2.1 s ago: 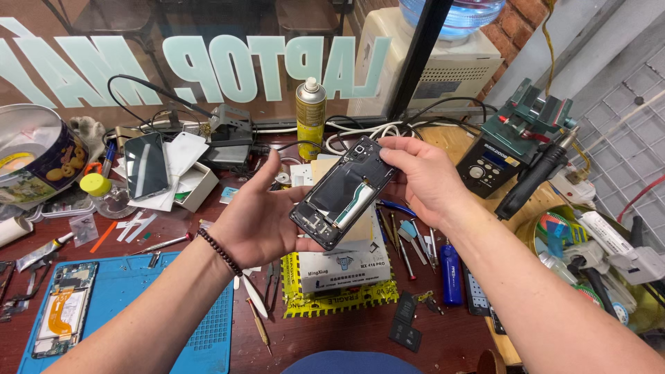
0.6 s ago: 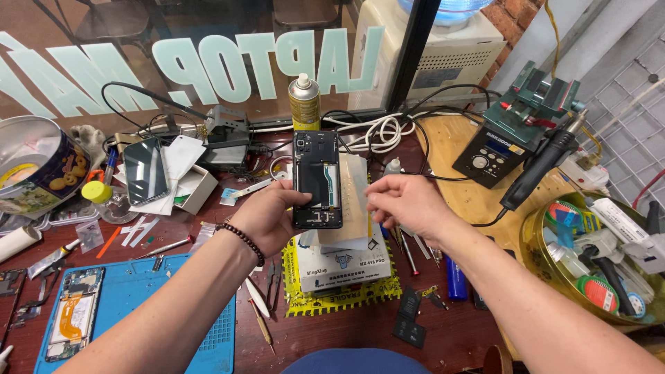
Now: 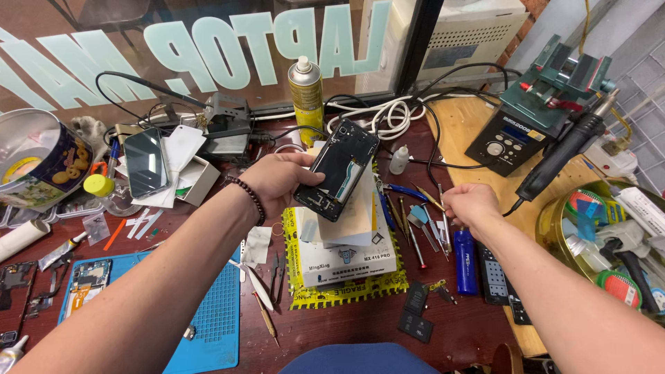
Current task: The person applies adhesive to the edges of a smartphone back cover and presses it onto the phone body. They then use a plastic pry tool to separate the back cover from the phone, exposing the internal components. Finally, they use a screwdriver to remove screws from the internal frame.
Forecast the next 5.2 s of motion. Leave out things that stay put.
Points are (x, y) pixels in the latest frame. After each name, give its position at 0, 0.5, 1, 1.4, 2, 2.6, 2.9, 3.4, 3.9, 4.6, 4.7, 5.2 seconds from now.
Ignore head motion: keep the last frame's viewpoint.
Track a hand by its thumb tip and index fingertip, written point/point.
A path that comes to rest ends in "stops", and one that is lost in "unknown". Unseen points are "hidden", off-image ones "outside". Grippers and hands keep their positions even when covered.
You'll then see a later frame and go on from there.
opened black smartphone: (337, 168) (334, 177) (335, 174) (334, 182) (331, 186) (330, 183) (327, 169) (322, 168) (321, 170) (317, 166) (316, 160) (317, 155)
brass precision screwdriver: (431, 198) (431, 198) (429, 188) (425, 160) (366, 154) (382, 184) (384, 158) (372, 167) (367, 179) hidden hidden hidden
left hand: (321, 176)/(330, 168) (324, 185)/(321, 176) (328, 187)/(323, 178) (323, 192)/(302, 174) (338, 192)/(330, 159) (309, 214)/(309, 216) (311, 197)/(310, 200) (336, 209)/(331, 188) (336, 211)/(334, 192) (335, 211)/(336, 192) stops
right hand: (444, 201)/(444, 201) (404, 212)/(410, 209) (440, 199)/(441, 192) (425, 166)/(427, 157) (357, 150)/(360, 144) (363, 189)/(365, 188) (369, 165)/(374, 162) (367, 154)/(370, 154) (362, 174)/(366, 152) (339, 178)/(347, 175) (340, 179)/(342, 178) (341, 179)/(338, 174)

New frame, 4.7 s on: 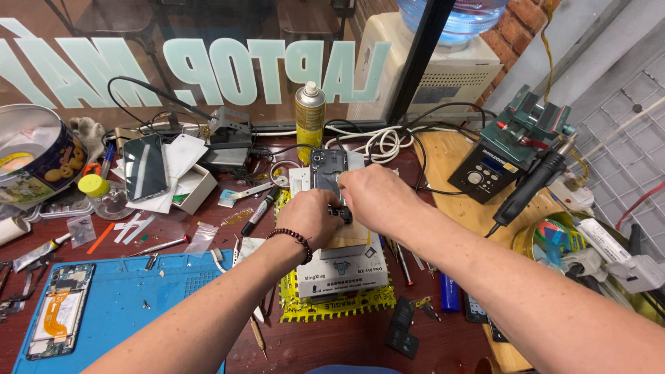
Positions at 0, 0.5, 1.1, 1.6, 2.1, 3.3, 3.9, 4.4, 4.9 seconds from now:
brass precision screwdriver: hidden hidden (350, 191) (353, 194) (368, 200) (378, 193) (373, 188) (391, 178) (397, 190)
left hand: (338, 224)/(339, 206) (338, 221)/(340, 203) (340, 224)/(339, 205) (340, 224)/(339, 207) (337, 221)/(340, 211) (279, 227)/(281, 219) (296, 206)/(295, 196) (364, 186)/(358, 172) (370, 188)/(368, 189)
right hand: (347, 194)/(348, 193) (349, 193)/(345, 190) (351, 193)/(343, 186) (356, 193)/(346, 188) (363, 190)/(359, 184) (378, 183)/(373, 175) (373, 176)/(368, 169) (384, 180)/(378, 175) (383, 195)/(380, 195)

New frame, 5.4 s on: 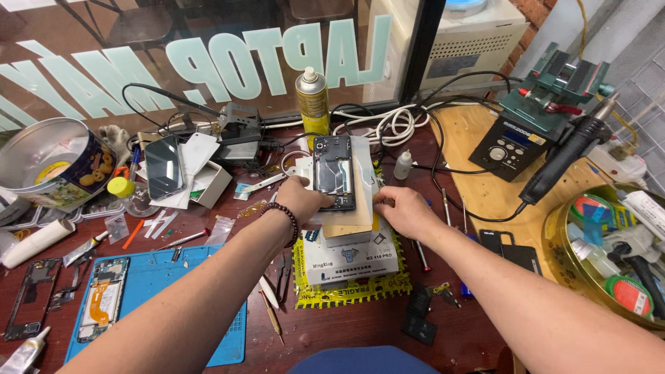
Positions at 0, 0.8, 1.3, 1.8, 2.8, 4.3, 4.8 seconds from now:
opened black smartphone: (334, 172) (332, 174) (316, 175) (306, 172) (300, 163) (296, 170) (301, 163)
brass precision screwdriver: (400, 165) (412, 159) (357, 178) (343, 183) hidden (357, 175) hidden
left hand: (333, 201)/(308, 183) (323, 199)/(316, 199) (332, 216)/(318, 176) (328, 213)/(331, 189) (329, 212)/(332, 188) (330, 210)/(328, 190) (344, 195)/(334, 195)
right hand: (378, 208)/(378, 204) (417, 123)/(408, 133) (351, 170)/(351, 159) (338, 171)/(339, 163) (325, 176)/(316, 172) (352, 165)/(347, 153) (382, 159)/(370, 152)

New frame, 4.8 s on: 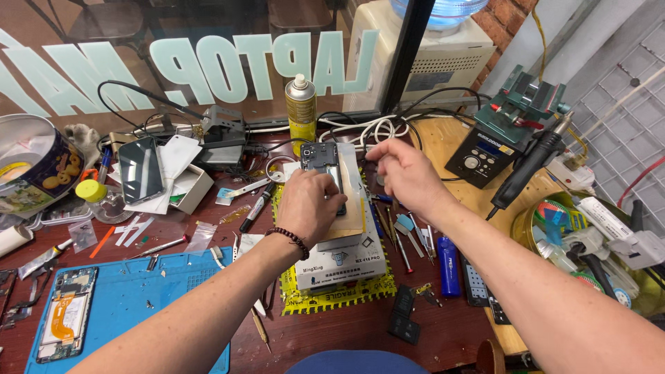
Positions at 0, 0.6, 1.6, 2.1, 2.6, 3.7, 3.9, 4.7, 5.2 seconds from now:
opened black smartphone: (321, 166) (347, 163) (347, 163) (332, 177) (315, 177) (310, 157) (310, 154) (315, 176) (313, 171)
brass precision screwdriver: hidden hidden hidden (378, 173) (343, 183) hidden hidden hidden (330, 185)
left hand: (341, 199)/(332, 199) (355, 182)/(362, 175) (309, 196)/(311, 190) (318, 207)/(295, 184) (323, 206)/(292, 180) (324, 200)/(300, 177) (327, 199)/(299, 178) (298, 193)/(284, 178) (317, 203)/(321, 194)
right hand: (378, 165)/(366, 159) (368, 174)/(370, 172) (366, 204)/(362, 202) (379, 141)/(372, 148) (341, 173)/(341, 164) (311, 176)/(304, 173) (316, 176)/(297, 174) (327, 182)/(309, 174) (340, 177)/(321, 168)

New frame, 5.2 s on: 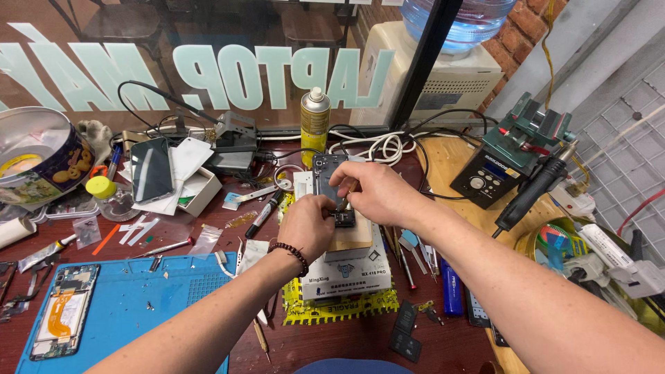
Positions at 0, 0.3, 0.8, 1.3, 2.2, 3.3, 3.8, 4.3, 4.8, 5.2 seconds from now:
opened black smartphone: (330, 187) (332, 187) (344, 181) (344, 181) (344, 181) (333, 189) (329, 189) stops
left hand: (328, 218)/(333, 208) (335, 217)/(333, 210) (346, 188)/(347, 195) (369, 177)/(371, 190) (305, 195)/(307, 199) (326, 216)/(317, 206) (327, 217)/(315, 206) (328, 216)/(317, 206) (321, 221)/(317, 209) (319, 218)/(316, 210)
right hand: (354, 194)/(336, 184) (352, 190)/(340, 178) (377, 170)/(364, 167) (377, 183)/(373, 186) (368, 219)/(366, 215) (352, 185)/(352, 176) (329, 188)/(337, 185) (318, 186)/(314, 181) (331, 186)/(316, 180) (330, 187)/(318, 182)

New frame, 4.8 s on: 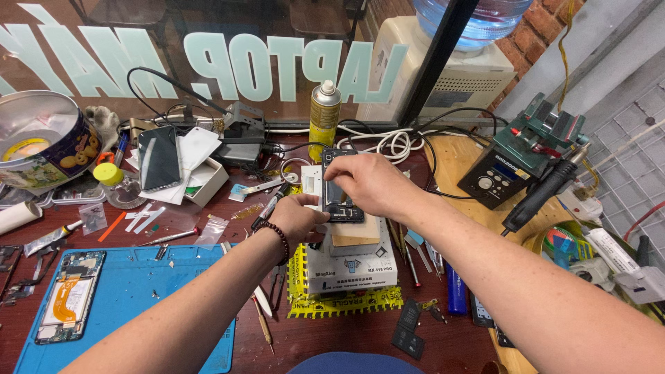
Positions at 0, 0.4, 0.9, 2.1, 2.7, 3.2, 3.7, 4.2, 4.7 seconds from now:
opened black smartphone: (339, 187) (338, 187) (340, 185) (356, 185) (356, 185) (356, 185) (352, 188) (346, 187) (341, 182)
brass precision screwdriver: hidden hidden (350, 190) hidden hidden hidden (413, 198) (372, 202) hidden
left hand: (328, 217)/(324, 204) (327, 213)/(324, 206) (325, 202)/(315, 200) (370, 205)/(373, 200) (311, 209)/(311, 201) (309, 216)/(309, 209) (342, 216)/(317, 198) (344, 216)/(315, 194) (344, 216)/(316, 192)
right hand: (341, 182)/(327, 176) (340, 183)/(328, 177) (355, 179)/(338, 175) (378, 194)/(382, 193) (381, 216)/(382, 212) (386, 207)/(379, 206) (418, 163)/(409, 172) (369, 193)/(370, 186) (349, 201)/(349, 193)

